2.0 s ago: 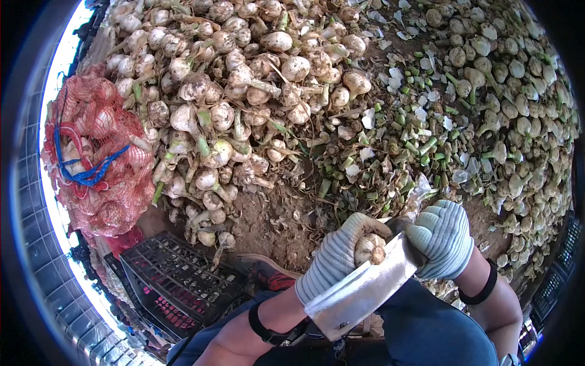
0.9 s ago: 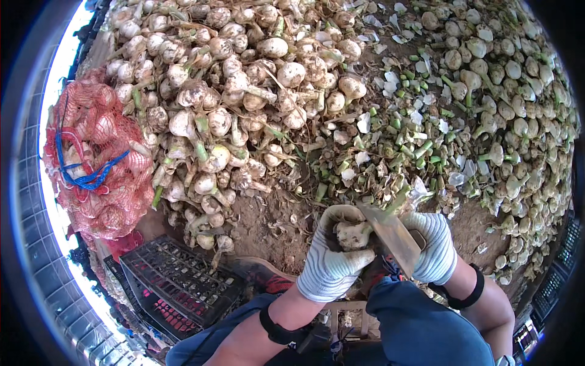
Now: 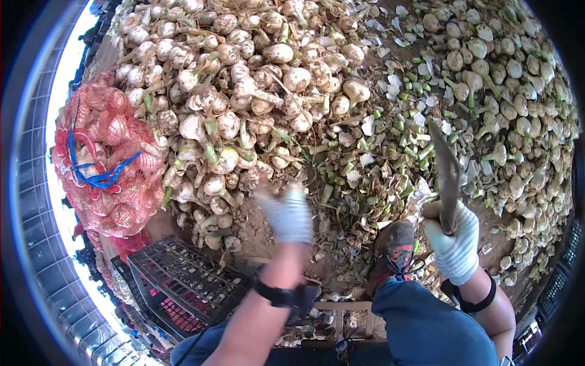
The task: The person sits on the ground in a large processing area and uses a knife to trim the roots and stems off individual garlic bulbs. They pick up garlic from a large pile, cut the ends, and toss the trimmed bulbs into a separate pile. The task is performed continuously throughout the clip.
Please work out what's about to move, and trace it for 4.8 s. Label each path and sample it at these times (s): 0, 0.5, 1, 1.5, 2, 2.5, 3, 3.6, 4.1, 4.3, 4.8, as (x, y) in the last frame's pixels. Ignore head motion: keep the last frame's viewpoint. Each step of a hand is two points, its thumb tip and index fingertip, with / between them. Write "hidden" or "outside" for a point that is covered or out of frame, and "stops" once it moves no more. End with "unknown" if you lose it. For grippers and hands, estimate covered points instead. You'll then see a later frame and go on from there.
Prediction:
steel cleaver: (446, 174) (403, 191) (341, 266) (343, 287) (372, 276) (418, 209) (416, 220) (431, 208) (455, 170) (423, 178) (416, 206)
dirt-covered garlic bulb: (256, 178) (260, 177) (348, 221) (358, 232) (366, 239) (360, 231) (351, 229) (300, 206) hidden hidden hidden
garlic bulb with thick stem: (280, 157) (280, 157) (280, 157) (280, 157) (280, 157) (280, 157) (280, 157) (280, 157) (280, 157) (276, 154) (336, 210)
left hand: (302, 184)/(268, 172) (278, 174)/(245, 175) (369, 231)/(359, 194) (383, 249)/(369, 213) (384, 253)/(373, 222) (396, 251)/(364, 210) (382, 256)/(356, 207) (317, 202)/(304, 202) (294, 170)/(278, 150) (280, 166)/(279, 147) (366, 225)/(347, 193)
right hand: (429, 222)/(428, 213) (408, 222)/(407, 213) (392, 254)/(394, 243) (391, 259)/(399, 253) (404, 253)/(408, 234) (416, 222)/(415, 211) (392, 245)/(394, 227) (423, 235)/(420, 231) (428, 230)/(425, 224) (416, 228)/(413, 221) (409, 228)/(404, 218)

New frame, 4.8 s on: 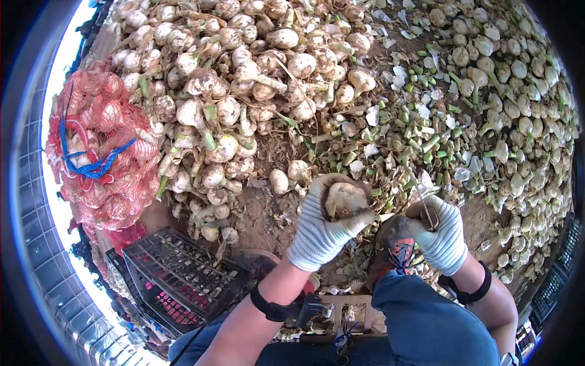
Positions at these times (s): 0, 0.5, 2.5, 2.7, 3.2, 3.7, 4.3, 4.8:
steel cleaver: (421, 199) (348, 264) (346, 303) (346, 307) (359, 284) (401, 241) (409, 204) (401, 227)
garlic bulb with thick stem: (346, 201) (363, 219) (370, 239) (371, 243) (366, 246) (364, 249) (333, 210) (356, 229)
left hand: (373, 217)/(353, 183) (378, 234)/(371, 200) (382, 243)/(369, 210) (384, 246)/(371, 216) (372, 234)/(374, 222) (395, 267)/(379, 225) (355, 229)/(328, 188) (380, 259)/(362, 207)
right hand: (414, 221)/(409, 210) (402, 249)/(407, 243) (397, 266)/(408, 258) (397, 269)/(408, 262) (407, 252)/(416, 245) (434, 219)/(433, 215) (409, 231)/(407, 218) (397, 236)/(397, 222)

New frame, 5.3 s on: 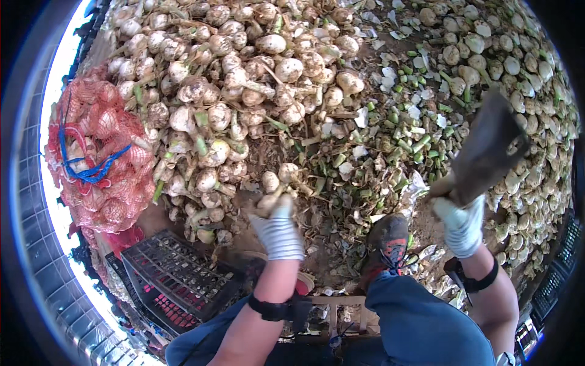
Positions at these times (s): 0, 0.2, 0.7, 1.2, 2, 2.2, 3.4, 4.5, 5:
steel cleaver: (489, 148) (537, 161) (474, 149) (345, 253) (372, 176) (389, 161) (328, 303) (340, 312) (365, 277)
garlic bulb: (270, 181) (270, 181) (271, 174) (339, 215) (363, 226) (368, 223) (342, 236) (349, 248) (342, 253)
garlic bulb with long stem: (289, 172) (289, 172) (289, 162) stops
left hand: (302, 199)/(295, 195) (418, 232)/(398, 195) (283, 173)/(264, 175) (358, 232)/(344, 183) (383, 256)/(354, 188) (386, 257)/(354, 195) (370, 259)/(353, 209) (373, 267)/(356, 222) (368, 271)/(360, 232)
right hand: (436, 204)/(435, 192) (465, 199)/(467, 180) (424, 207)/(424, 200) (398, 248)/(400, 239) (374, 245)/(373, 211) (380, 237)/(377, 204) (383, 274)/(390, 259) (393, 273)/(398, 262) (408, 244)/(411, 239)

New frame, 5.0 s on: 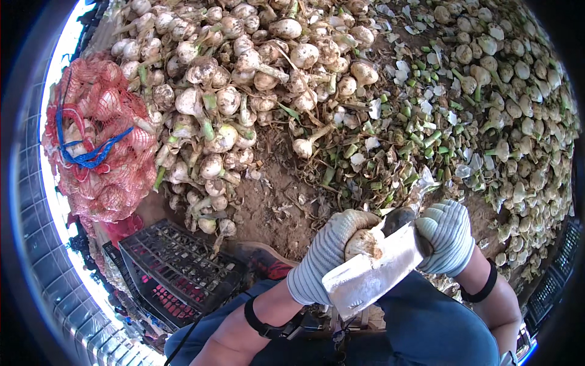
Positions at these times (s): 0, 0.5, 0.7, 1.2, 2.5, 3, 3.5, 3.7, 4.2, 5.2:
steel cleaver: (375, 271) (476, 153) (405, 180) (425, 146) (407, 150) (416, 177) (361, 262) (412, 212) (507, 132) (360, 213)
garlic bulb: (364, 246) (379, 261) (385, 261) (374, 245) (375, 217) (369, 237) (354, 231) (349, 242) (376, 189) hidden
left hand: (381, 265)/(373, 225) (391, 294)/(393, 226) (394, 290)/(400, 230) (386, 273)/(384, 225) (389, 253)/(375, 190) (386, 234)/(386, 216) (374, 256)/(378, 217) (369, 254)/(376, 237) (397, 209)/(386, 182) (365, 223)/(367, 200)
right hand: (419, 238)/(422, 233) (433, 216)/(424, 196) (398, 248)/(393, 218) (406, 216)/(409, 205) (400, 209)/(397, 207) (408, 219)/(404, 204) (406, 246)/(401, 235) (444, 217)/(442, 210) (449, 236)/(442, 217) (403, 232)/(399, 220)

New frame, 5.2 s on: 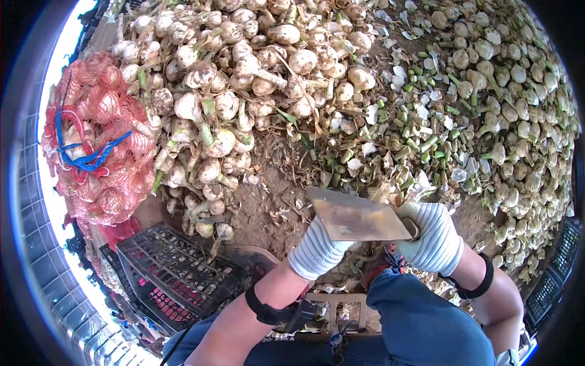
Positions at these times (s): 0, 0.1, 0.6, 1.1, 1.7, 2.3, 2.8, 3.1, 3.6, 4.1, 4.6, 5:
steel cleaver: (358, 218) (360, 227) (403, 227) (372, 243) (375, 222) (433, 150) (357, 255) (339, 280) (348, 281) (381, 262) (435, 197) (349, 302)
garlic bulb with long stem: hidden hidden (353, 228) (353, 234) (353, 240) (378, 209) (360, 213) (367, 225) (371, 230) (373, 240) (372, 253) (369, 244)
left hand: (363, 228)/(365, 205) (364, 237)/(370, 206) (365, 234)/(372, 216) (360, 230)/(355, 210) (358, 235)/(357, 215) (391, 232)/(363, 188) (362, 223)/(355, 187) (383, 239)/(368, 196) (387, 241)/(366, 206) (386, 255)/(371, 217) (390, 266)/(378, 228) (388, 255)/(369, 218)
right hand: (400, 236)/(396, 225) (400, 241)/(394, 227) (414, 235)/(414, 225) (397, 242)/(393, 232) (397, 236)/(394, 227) (402, 219)/(394, 212) (410, 229)/(408, 220) (400, 251)/(404, 240) (399, 247)/(407, 238) (421, 235)/(424, 224) (439, 206)/(444, 198) (400, 267)/(407, 258)

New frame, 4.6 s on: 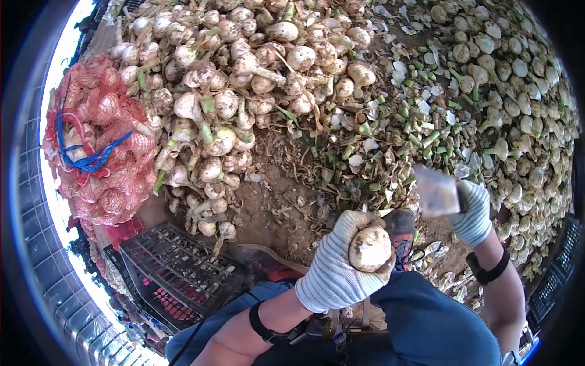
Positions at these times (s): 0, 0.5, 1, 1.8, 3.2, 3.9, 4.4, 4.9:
steel cleaver: (437, 192) (350, 300) (374, 275) (472, 177) (483, 134) (464, 139) (441, 176) (354, 255)
garlic bulb with dry stalk: (302, 102) (302, 102) (302, 102) (302, 102) (301, 103) (331, 124) (369, 193) (379, 206)
left hand: (391, 262)/(378, 224) (389, 251)/(369, 214) (382, 249)/(378, 223) (400, 269)/(385, 231) (313, 118)/(275, 101) (340, 137)/(324, 109) (394, 222)/(367, 165) (396, 226)/(375, 184)
right hand: (441, 201)/(446, 193) (402, 264)/(408, 254) (419, 245)/(423, 234) (459, 193)/(458, 189) (442, 202)/(441, 195) (432, 202)/(432, 195) (424, 213)/(422, 204) (410, 245)/(412, 235)

